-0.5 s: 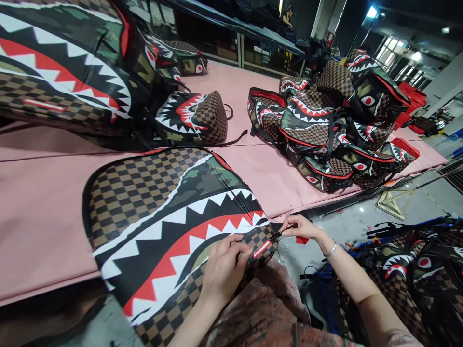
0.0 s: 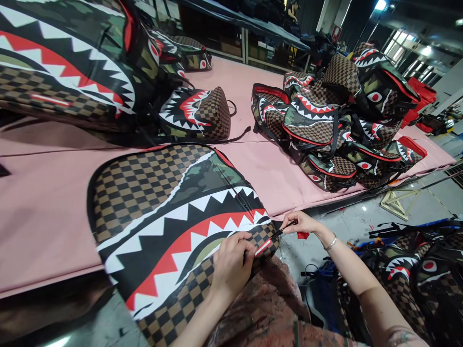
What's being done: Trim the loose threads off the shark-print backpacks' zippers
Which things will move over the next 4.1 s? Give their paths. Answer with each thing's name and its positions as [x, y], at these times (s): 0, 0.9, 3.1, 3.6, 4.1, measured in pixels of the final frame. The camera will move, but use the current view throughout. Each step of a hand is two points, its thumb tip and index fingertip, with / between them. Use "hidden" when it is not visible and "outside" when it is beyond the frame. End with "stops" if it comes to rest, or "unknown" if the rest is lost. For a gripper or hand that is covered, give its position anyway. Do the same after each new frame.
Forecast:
shark-print checkered backpack: [184, 236] [181, 243] hidden [208, 234] [210, 236]
black thread snips with red tag: [284, 227] [276, 232] hidden hidden [273, 200]
left hand: [250, 248]/[253, 255] [241, 242]/[243, 248] unknown
right hand: [284, 234]/[283, 231] [270, 243]/[270, 238] unknown

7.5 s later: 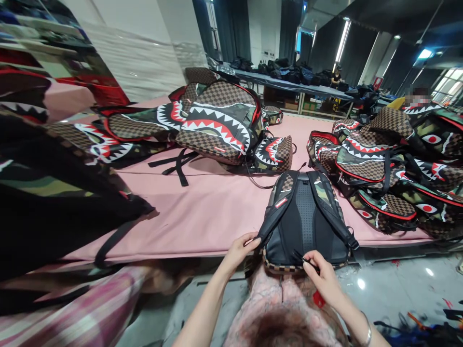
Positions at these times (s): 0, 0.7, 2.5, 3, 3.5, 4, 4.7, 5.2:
shark-print checkered backpack: [304, 222] [311, 230] [312, 230] [310, 230] [308, 230] [308, 230] [308, 231] [312, 230]
black thread snips with red tag: [307, 260] [280, 243] [290, 229] [272, 222] [281, 239] [274, 243] [281, 234] [277, 224]
left hand: [262, 240]/[264, 237] [273, 261]/[269, 252] [263, 252]/[266, 246] [273, 256]/[263, 246] [262, 253]/[261, 247] [265, 254]/[265, 249] [266, 254]/[266, 248] [253, 310]/[246, 283]
right hand: [306, 265]/[304, 264] [275, 248]/[278, 256] [283, 237]/[286, 241] [271, 233]/[276, 235] [286, 241]/[283, 237] [283, 244]/[282, 242] [279, 240]/[280, 236] [262, 231]/[273, 232]

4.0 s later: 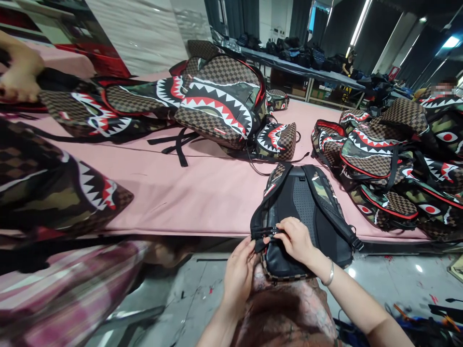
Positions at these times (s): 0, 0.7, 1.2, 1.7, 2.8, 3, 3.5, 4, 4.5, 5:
black thread snips with red tag: [268, 231] [276, 223] [273, 212] [274, 230] [271, 261] [289, 254] [272, 256] [276, 263] [300, 245] [287, 234]
left hand: [258, 242]/[258, 236] [259, 242]/[260, 236] [241, 297]/[237, 268] [209, 299]/[207, 261] [255, 283]/[253, 251] [251, 273]/[257, 272] [260, 277]/[260, 295] [263, 276]/[264, 288] [213, 269]/[215, 307] [264, 239]/[262, 242]
right hand: [277, 234]/[276, 231] [273, 229]/[275, 225] [257, 218]/[268, 221] [270, 236]/[271, 230] [275, 261]/[274, 265] [286, 258]/[284, 255] [278, 257]/[275, 258] [275, 266]/[275, 267] [297, 243]/[295, 244] [281, 237]/[277, 235]

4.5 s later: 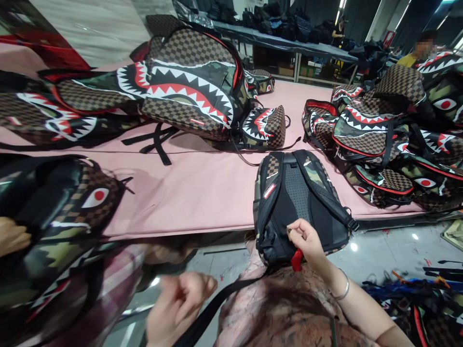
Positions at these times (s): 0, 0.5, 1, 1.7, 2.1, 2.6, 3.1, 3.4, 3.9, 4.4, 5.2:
black thread snips with red tag: [292, 234] [279, 224] [272, 226] [278, 215] [272, 231] [266, 232] [265, 222] [261, 225] [264, 232] [272, 230] [272, 236]
left hand: [194, 271]/[204, 306] [255, 232]/[254, 235] [251, 220]/[250, 216] [250, 227]/[251, 223] [251, 229]/[254, 221] [251, 229]/[255, 222] [244, 226]/[236, 225] [246, 241]/[236, 233] [252, 237]/[247, 243] [252, 238]/[243, 247] [248, 233]/[258, 237]
right hand: [288, 232]/[287, 233] [273, 228]/[269, 226] [263, 230]/[262, 231] [266, 223]/[267, 228] [277, 235]/[274, 230] [270, 234]/[266, 233] [257, 229]/[260, 228] [252, 231]/[256, 234] [259, 236]/[261, 241] [265, 234]/[266, 232] [264, 238]/[266, 235]

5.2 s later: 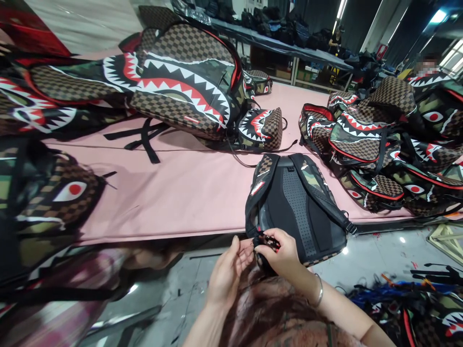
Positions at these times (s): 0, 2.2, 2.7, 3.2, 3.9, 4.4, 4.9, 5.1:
shark-print checkered backpack: [297, 212] [294, 215] [292, 216] [270, 221] [257, 231] [258, 232] [257, 228] [258, 228]
black thread snips with red tag: [268, 241] [294, 246] [354, 223] [307, 235] [290, 250] [289, 249] [284, 280] [282, 267]
left hand: [243, 238]/[253, 242] [249, 236]/[243, 238] unknown
right hand: [260, 243]/[262, 240] [291, 250]/[291, 246] [347, 226]/[347, 221] [288, 256]/[292, 245] [295, 254]/[294, 250] [297, 251]/[295, 250] [285, 276]/[289, 281] [286, 271]/[287, 273]

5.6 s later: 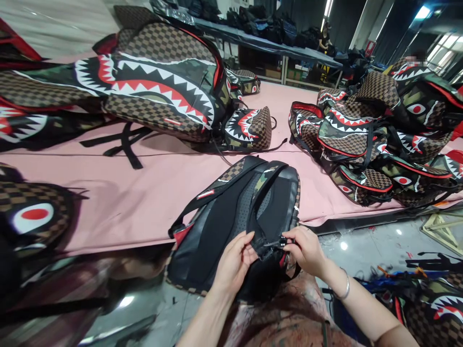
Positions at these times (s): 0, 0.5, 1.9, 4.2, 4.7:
black thread snips with red tag: [279, 243] [275, 247] [273, 242] [271, 261] [266, 257]
right hand: [286, 244]/[282, 239] [282, 249]/[280, 244] [281, 245]/[281, 242] [259, 276]/[272, 280] [269, 263]/[268, 260]

